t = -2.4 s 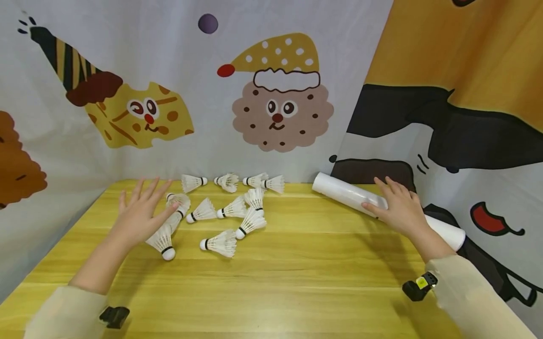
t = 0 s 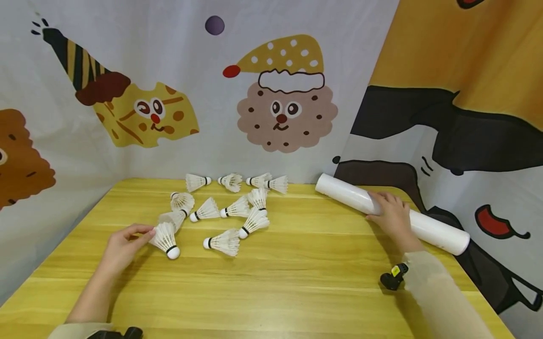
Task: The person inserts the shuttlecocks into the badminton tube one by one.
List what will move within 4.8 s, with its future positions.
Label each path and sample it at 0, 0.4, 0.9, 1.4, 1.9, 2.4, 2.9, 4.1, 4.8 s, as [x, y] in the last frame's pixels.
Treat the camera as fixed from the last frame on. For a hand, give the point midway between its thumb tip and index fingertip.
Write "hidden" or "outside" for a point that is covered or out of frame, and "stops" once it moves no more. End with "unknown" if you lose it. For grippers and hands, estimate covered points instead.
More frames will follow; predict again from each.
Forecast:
white badminton tube: [390, 213] [391, 214] [393, 215] [391, 218] [388, 222] [383, 226] [373, 227] [365, 239] [360, 243]
white feather shuttlecock: [165, 241] [165, 242] [166, 241] [168, 239] [172, 236] [181, 231] [194, 224] [231, 210] [251, 211]
left hand: [153, 231] [152, 233] [152, 234] [153, 233] [158, 230] [165, 226] [178, 221] [216, 207] [235, 208]
right hand: [370, 204] [370, 205] [373, 205] [369, 209] [368, 214] [363, 220] [356, 224] [352, 240] [349, 244]

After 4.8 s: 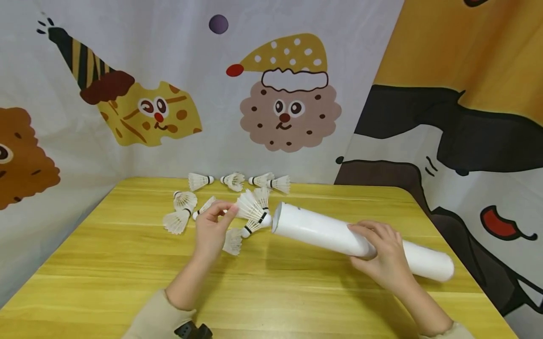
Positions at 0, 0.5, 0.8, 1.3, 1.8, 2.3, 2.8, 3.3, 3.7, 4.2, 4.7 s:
white feather shuttlecock: [254, 210] [269, 210] [272, 212] [273, 215] [275, 217] [274, 220] [274, 223] hidden hidden hidden hidden
left hand: [238, 207] [257, 207] [263, 212] [266, 219] [275, 226] [274, 231] [276, 234] [273, 230] [255, 215] [241, 217] [238, 224]

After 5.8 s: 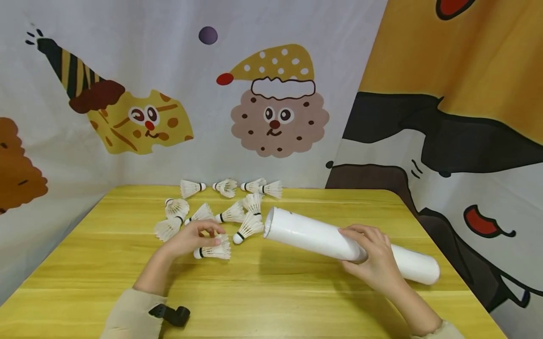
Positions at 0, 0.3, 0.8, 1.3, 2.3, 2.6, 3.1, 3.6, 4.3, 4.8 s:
white feather shuttlecock: [214, 250] [212, 255] [210, 258] [218, 250] [230, 222] [230, 219] [234, 220] [240, 227] [254, 222] [256, 230]
left hand: [224, 239] [221, 239] [221, 241] [215, 240] [220, 219] [222, 215] [229, 214] [242, 220] [251, 227] [261, 240]

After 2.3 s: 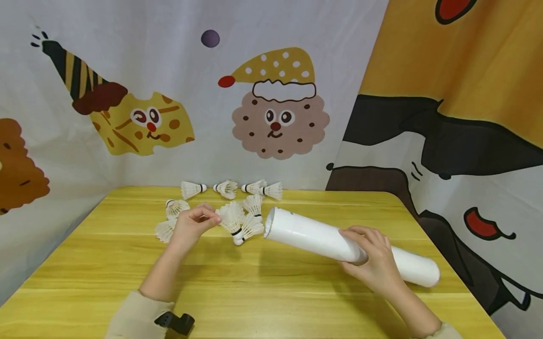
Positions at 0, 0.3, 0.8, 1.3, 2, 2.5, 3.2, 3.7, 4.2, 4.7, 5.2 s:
white feather shuttlecock: [232, 220] [234, 215] [245, 215] [254, 219] [260, 219] [263, 224] [259, 230] [259, 233] hidden hidden hidden
left hand: [220, 220] [223, 216] [230, 215] [243, 220] [252, 228] [262, 241] [262, 245] [263, 250] [258, 235] [244, 223] [246, 218]
right hand: [341, 248] [342, 249] [342, 250] [341, 250] [341, 249] [338, 251] [333, 255] [333, 257] [339, 251] stops

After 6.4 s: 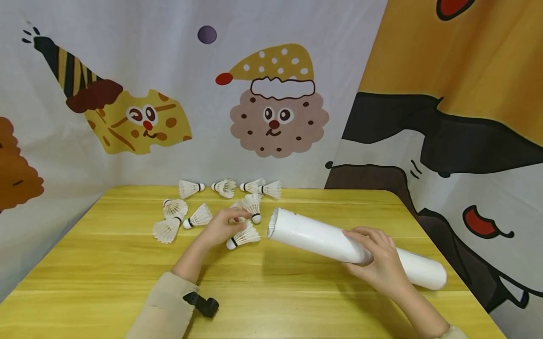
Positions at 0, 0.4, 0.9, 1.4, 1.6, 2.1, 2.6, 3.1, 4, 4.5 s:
white feather shuttlecock: [243, 236] [245, 243] [248, 244] [249, 234] [250, 226] [253, 210] [261, 212] [267, 217] [271, 225] [269, 230]
left hand: [250, 221] [246, 227] [243, 232] [241, 226] [240, 220] [238, 207] [247, 212] [257, 219] [273, 235] [272, 243]

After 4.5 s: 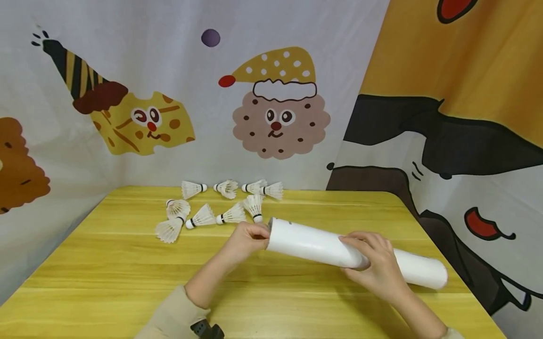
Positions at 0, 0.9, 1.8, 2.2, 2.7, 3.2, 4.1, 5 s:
white feather shuttlecock: [170, 229] [170, 229] [170, 229] [170, 229] [170, 229] [170, 229] [172, 228] [182, 220]
left hand: [273, 242] [266, 229] [203, 218] [176, 213] [160, 217] [156, 224] [156, 225] [170, 212]

